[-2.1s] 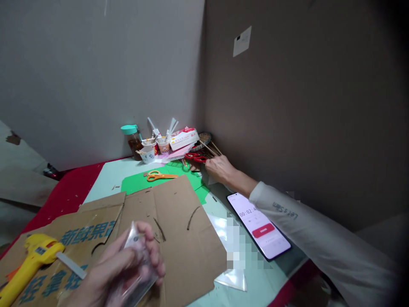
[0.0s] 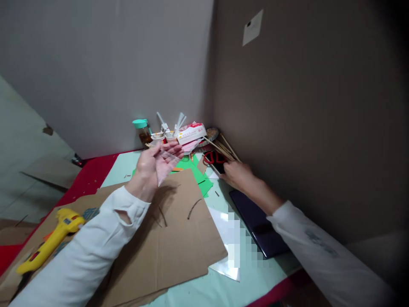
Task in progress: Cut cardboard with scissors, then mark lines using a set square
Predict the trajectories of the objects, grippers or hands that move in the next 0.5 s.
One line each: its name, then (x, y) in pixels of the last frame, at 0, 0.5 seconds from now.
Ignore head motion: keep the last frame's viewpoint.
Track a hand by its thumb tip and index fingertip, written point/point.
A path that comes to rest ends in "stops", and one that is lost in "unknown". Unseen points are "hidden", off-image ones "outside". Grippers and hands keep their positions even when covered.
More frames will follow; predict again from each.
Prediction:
clear plastic set square: (166, 164) (133, 242)
left hand: (163, 139)/(175, 141) (135, 228)/(142, 218)
right hand: (216, 175)/(219, 168) (146, 243)/(153, 247)

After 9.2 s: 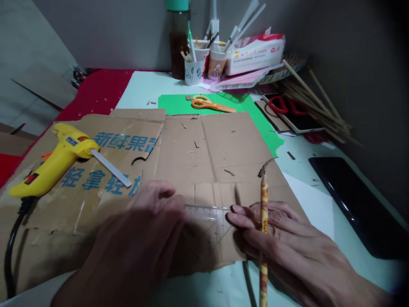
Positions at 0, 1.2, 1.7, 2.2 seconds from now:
clear plastic set square: (210, 222) (204, 223) (197, 220) (198, 220)
yellow patterned pencil: (264, 235) (271, 223) (268, 226) (265, 229)
left hand: (173, 216)/(181, 204) (188, 264)/(208, 247) (205, 287)/(226, 253) (200, 274)/(218, 259)
right hand: (265, 253)/(234, 235) (267, 259)/(240, 224) unknown

